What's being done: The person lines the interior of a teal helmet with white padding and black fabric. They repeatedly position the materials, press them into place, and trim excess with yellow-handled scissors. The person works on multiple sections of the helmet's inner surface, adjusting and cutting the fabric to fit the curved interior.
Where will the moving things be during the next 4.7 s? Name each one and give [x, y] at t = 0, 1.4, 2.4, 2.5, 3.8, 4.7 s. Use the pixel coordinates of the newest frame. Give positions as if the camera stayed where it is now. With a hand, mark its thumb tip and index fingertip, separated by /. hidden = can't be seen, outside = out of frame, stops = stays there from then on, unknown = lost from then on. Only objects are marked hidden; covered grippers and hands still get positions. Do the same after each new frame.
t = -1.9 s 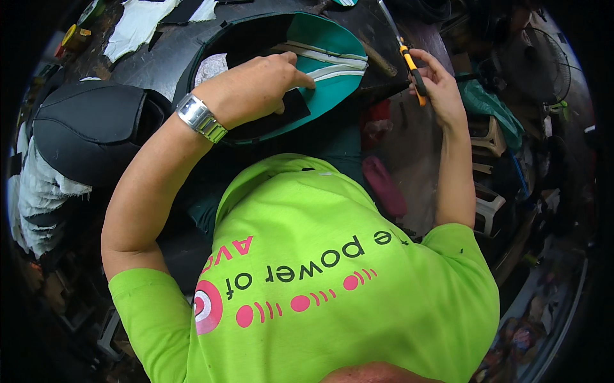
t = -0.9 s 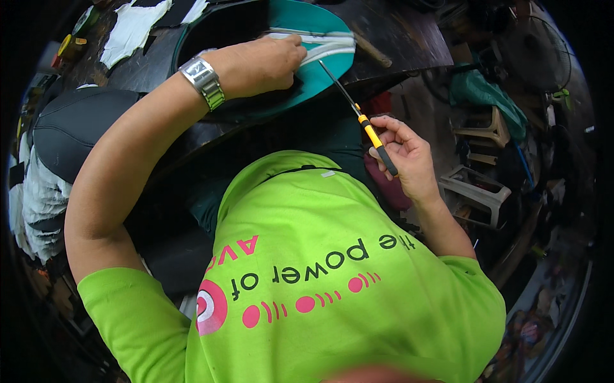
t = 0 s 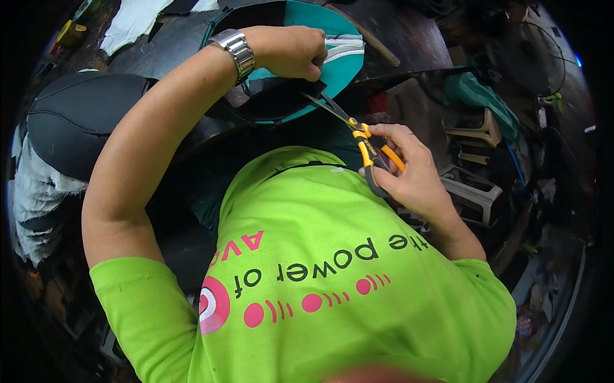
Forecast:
yellow-handled scissors: [355, 126] [381, 70] [401, 21] [402, 29] [318, 27] [318, 27]
teal and black helmet shell: [283, 63] [280, 53] [272, 35] [268, 40] [234, 56] [236, 53]
left hand: [311, 71]/[306, 70] [305, 110]/[327, 82] [313, 112]/[321, 67] [312, 115]/[307, 69] [259, 107]/[261, 96] [270, 83]/[267, 67]
right hand: [371, 169]/[372, 131] [378, 101]/[385, 72] [394, 48]/[402, 26] [402, 49]/[409, 31] [298, 83]/[295, 70] [293, 68]/[291, 62]

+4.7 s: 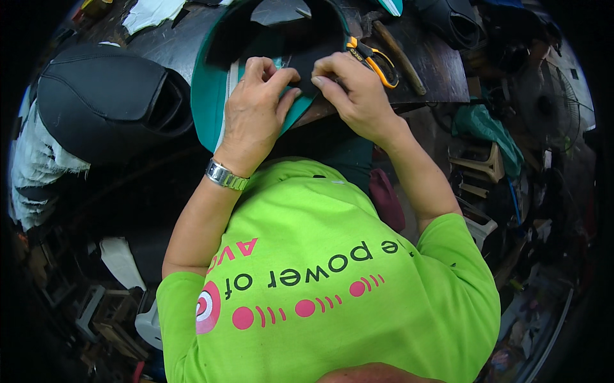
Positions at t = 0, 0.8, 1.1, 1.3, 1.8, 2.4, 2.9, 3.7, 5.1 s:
yellow-handled scissors: [355, 48] [376, 51] [360, 142] [350, 152] [359, 148] [352, 126] [353, 127] [345, 131] [341, 14]
teal and black helmet shell: [264, 56] [270, 56] [270, 56] [270, 57] [267, 62] [265, 64] [265, 65] [269, 67] [297, 99]
left hand: [293, 92]/[293, 76] [297, 99]/[294, 81] [292, 95]/[291, 84] [289, 87]/[286, 81] [287, 101]/[289, 90] [285, 106]/[288, 96] [284, 108]/[289, 98] [287, 114]/[291, 107] [297, 35]/[304, 12]
right hand: [320, 82]/[319, 75] [390, 81]/[393, 51] [379, 181]/[357, 134] [362, 183]/[350, 148] [389, 165]/[353, 155] [377, 149]/[344, 138] [378, 156]/[341, 137] [362, 166]/[341, 140] [325, 54]/[329, 19]

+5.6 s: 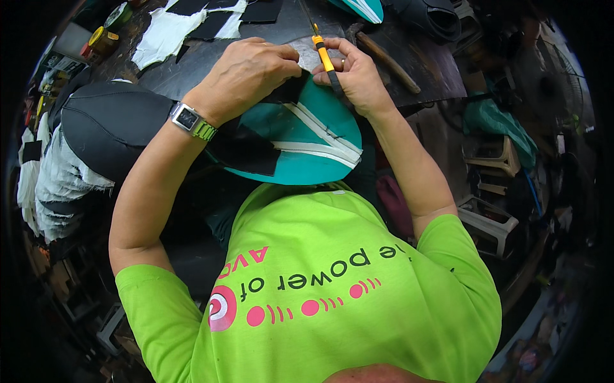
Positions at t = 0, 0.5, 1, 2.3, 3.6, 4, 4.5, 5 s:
yellow-handled scissors: [318, 40] [312, 35] [310, 30] [360, 97] [363, 102] [363, 104] [363, 107] [363, 118]
teal and black helmet shell: [280, 123] [284, 112] [296, 108] [298, 106] [299, 111] [301, 112] [300, 112] [289, 102]
left hand: [282, 72]/[298, 63] [297, 63]/[303, 58] [293, 83]/[306, 65] [303, 66]/[303, 62] [306, 67]/[306, 64] [307, 68]/[306, 66] [307, 69]/[306, 66] [297, 177]/[311, 157]
right hand: [312, 78]/[313, 48] [308, 67]/[310, 39] [318, 57]/[317, 32] [382, 117]/[374, 89] [375, 128]/[370, 101] [378, 129]/[369, 106] [376, 134]/[370, 109] [370, 149]/[370, 124]

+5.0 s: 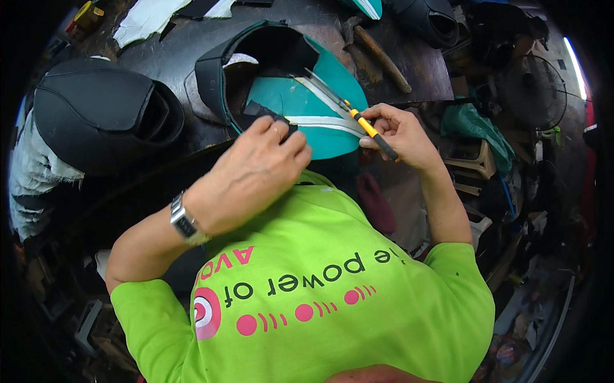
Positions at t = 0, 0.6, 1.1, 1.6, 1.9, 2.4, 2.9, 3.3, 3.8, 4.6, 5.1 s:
yellow-handled scissors: [353, 113] [335, 142] [333, 139] [332, 125] [330, 130] [322, 125] [324, 118] [325, 121] [323, 118] [400, 92] [413, 58]
teal and black helmet shell: [280, 91] [285, 55] [283, 57] [286, 53] [284, 58] [282, 58] [281, 59] [279, 60] [279, 63] [290, 73] [306, 84]
left hand: [283, 171]/[299, 150] [263, 104]/[268, 90] [262, 83]/[257, 72] [269, 87]/[272, 66] [261, 73]/[265, 61] [258, 91]/[260, 78] [261, 92]/[262, 79] [255, 96]/[259, 83] [254, 99]/[260, 85] [263, 102]/[267, 92] [266, 65]/[259, 51]
right hand: [359, 145]/[359, 120] [345, 168]/[341, 150] [344, 161]/[340, 149] [352, 142]/[343, 132] [350, 147]/[333, 141] [355, 127]/[330, 136] [352, 133]/[340, 129] [355, 133]/[337, 131] [346, 131]/[334, 131] [403, 130]/[393, 99] [412, 82]/[415, 64]

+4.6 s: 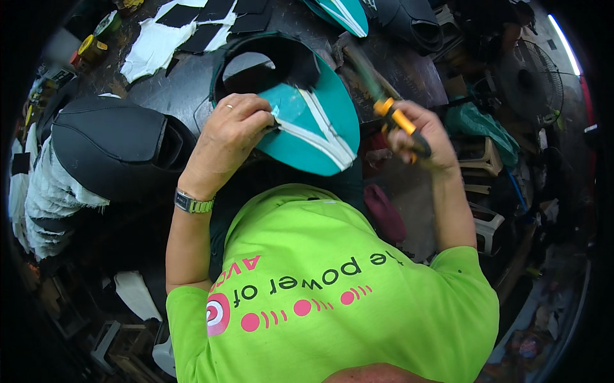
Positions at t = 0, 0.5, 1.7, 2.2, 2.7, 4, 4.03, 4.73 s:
yellow-handled scissors: [384, 107] [398, 70] hidden hidden [401, 71] stops
teal and black helmet shell: [286, 101] [301, 110] stops
white lining with black panel: [158, 48] [158, 48] [173, 67] [206, 49] [249, 14] [287, 184] [284, 183] [287, 166]
white lining with black panel: [219, 15] [219, 15] outside outside outside [189, 47] stops
left hand: [265, 129]/[267, 120] [263, 97]/[255, 84] [237, 40]/[222, 31] [251, 35]/[236, 11] [213, 18]/[211, 23] [255, 168]/[246, 163] [251, 167]/[242, 167] [256, 164]/[237, 130]
right hand: [395, 141]/[384, 113] [405, 91]/[406, 73] outside outside outside [309, 162]/[300, 108] [308, 165]/[300, 112] [318, 138]/[307, 124]

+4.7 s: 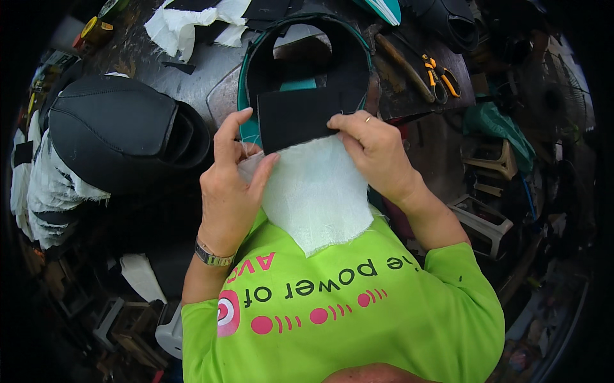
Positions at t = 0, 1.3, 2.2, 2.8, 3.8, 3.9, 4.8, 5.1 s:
teal and black helmet shell: [302, 79] [302, 79] [294, 82] [294, 84] [238, 98] [245, 118] [267, 97] [272, 94]
white lining with black panel: [309, 161] [306, 125] [307, 127] [307, 132] [220, 160] [225, 158] [270, 137] [285, 133]
left hand: [275, 157]/[255, 119] [277, 114]/[284, 102] [268, 107]/[272, 97] [272, 110]/[273, 99] [265, 103]/[270, 88] [250, 130]/[261, 114] [322, 96]/[287, 52] [304, 128]/[280, 79]
right hand: [344, 132]/[333, 116] [340, 104]/[323, 85] [340, 91]/[328, 81] [336, 98]/[329, 88] [271, 197]/[272, 121] [247, 227]/[226, 165] [332, 69]/[335, 36] [351, 93]/[319, 56]

